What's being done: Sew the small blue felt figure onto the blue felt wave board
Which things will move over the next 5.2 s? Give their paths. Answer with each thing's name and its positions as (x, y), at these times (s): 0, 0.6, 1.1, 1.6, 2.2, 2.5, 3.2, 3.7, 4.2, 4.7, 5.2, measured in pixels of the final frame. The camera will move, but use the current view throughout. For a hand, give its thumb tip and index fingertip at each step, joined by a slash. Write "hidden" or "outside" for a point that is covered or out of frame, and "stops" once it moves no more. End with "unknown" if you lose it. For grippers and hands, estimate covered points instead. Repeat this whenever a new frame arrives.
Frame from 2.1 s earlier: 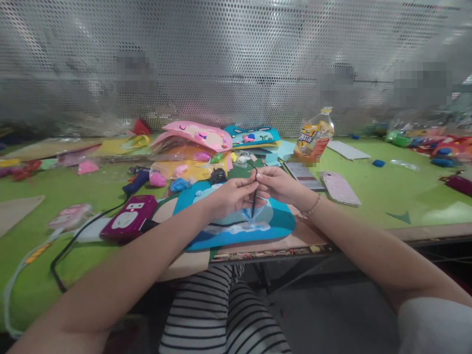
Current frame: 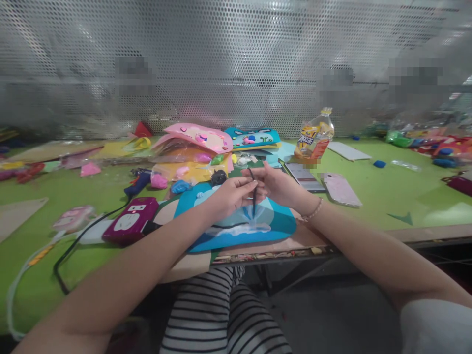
thin black strand: (254, 193) (237, 171) (202, 172) (198, 166) (194, 171) (195, 167) (194, 169) (196, 164) (199, 162) (206, 161) (198, 162)
left hand: (261, 184)/(262, 188) (226, 161)/(248, 165) (179, 160)/(210, 145) (179, 160)/(207, 145) (178, 158)/(208, 145) (170, 161)/(203, 148) (174, 158)/(198, 145) (174, 157)/(204, 143) (171, 159)/(199, 149) (164, 157)/(198, 147) (163, 155)/(194, 148)
right hand: (257, 167)/(246, 177) (241, 174)/(231, 171) (200, 183)/(192, 168) (196, 169)/(193, 158) (193, 182)/(190, 168) (202, 174)/(196, 163) (199, 188)/(193, 172) (201, 176)/(199, 162) (207, 155)/(199, 156) (220, 166)/(221, 162) (211, 160)/(214, 162)

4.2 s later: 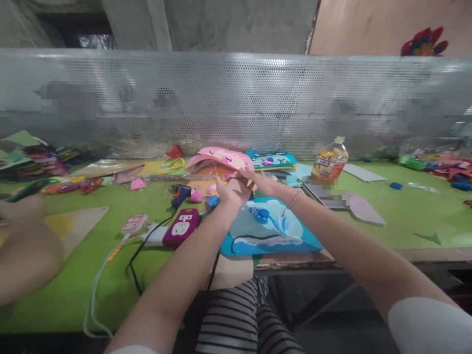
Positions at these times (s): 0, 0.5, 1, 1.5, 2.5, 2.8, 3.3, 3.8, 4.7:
thin black strand: (236, 179) (241, 178) (235, 179) (233, 182) (231, 171) (231, 174) (234, 176) (248, 182) (248, 188)
left hand: (214, 176)/(238, 168) (210, 175)/(233, 167) (209, 172)/(230, 168) (208, 174)/(226, 167) (217, 173)/(236, 166) (217, 174)/(235, 170) (224, 174)/(241, 172) (249, 177)/(249, 177) (249, 174)/(250, 174)
right hand: (245, 174)/(235, 174) (253, 183)/(253, 179) (246, 177)/(248, 179) (246, 180)/(242, 178) (233, 165)/(227, 158) (231, 171)/(236, 177) (237, 175)/(237, 180) (244, 169)/(248, 176) (250, 170)/(252, 174)

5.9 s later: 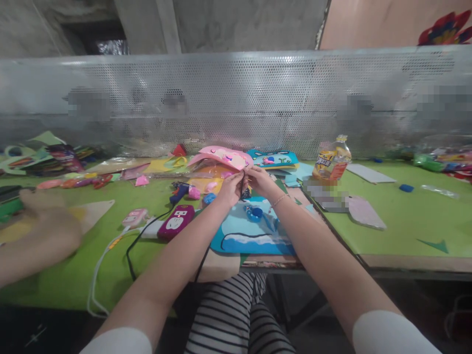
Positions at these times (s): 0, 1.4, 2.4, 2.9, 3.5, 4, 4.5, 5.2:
thin black strand: (243, 185) (242, 185) (243, 186) (242, 187) (246, 190) (247, 185) (249, 186) (260, 188)
left hand: (245, 173)/(245, 174) (244, 172)/(244, 173) (244, 174)/(245, 172) (245, 173)/(244, 174) (249, 174)/(248, 176) (253, 181)/(256, 180) (255, 182)/(258, 182) (265, 189)/(265, 191)
right hand: (244, 169)/(246, 173) (244, 171)/(246, 174) (246, 168)/(245, 173) (245, 170)/(246, 173) (246, 168)/(245, 173) (248, 166)/(250, 171) (253, 175)/(250, 178) (263, 180)/(264, 185)

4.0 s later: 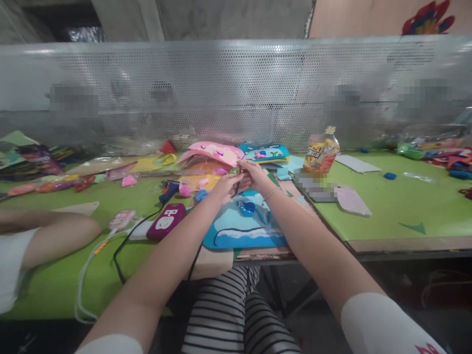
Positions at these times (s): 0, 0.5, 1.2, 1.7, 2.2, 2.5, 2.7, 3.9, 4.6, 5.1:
thin black strand: (238, 180) (240, 181) (251, 183) (250, 184) (249, 186) (249, 187) (249, 187) stops
left hand: (244, 176)/(247, 175) (246, 177)/(249, 177) (256, 183)/(256, 185) (254, 180)/(255, 182) stops
right hand: (238, 161)/(240, 166) (244, 170)/(241, 173) (253, 174)/(255, 179) stops

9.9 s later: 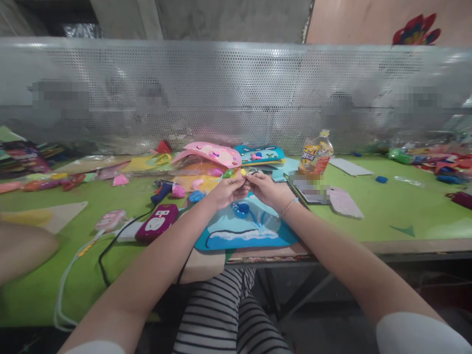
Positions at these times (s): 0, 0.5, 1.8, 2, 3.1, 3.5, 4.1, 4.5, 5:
right hand: (247, 177)/(249, 181) (249, 174)/(248, 179) (251, 171)/(250, 177) (247, 177)/(247, 181) (251, 172)/(252, 179) (252, 171)/(252, 177) (247, 177)/(246, 182) (257, 167)/(251, 172) (248, 174)/(248, 180)

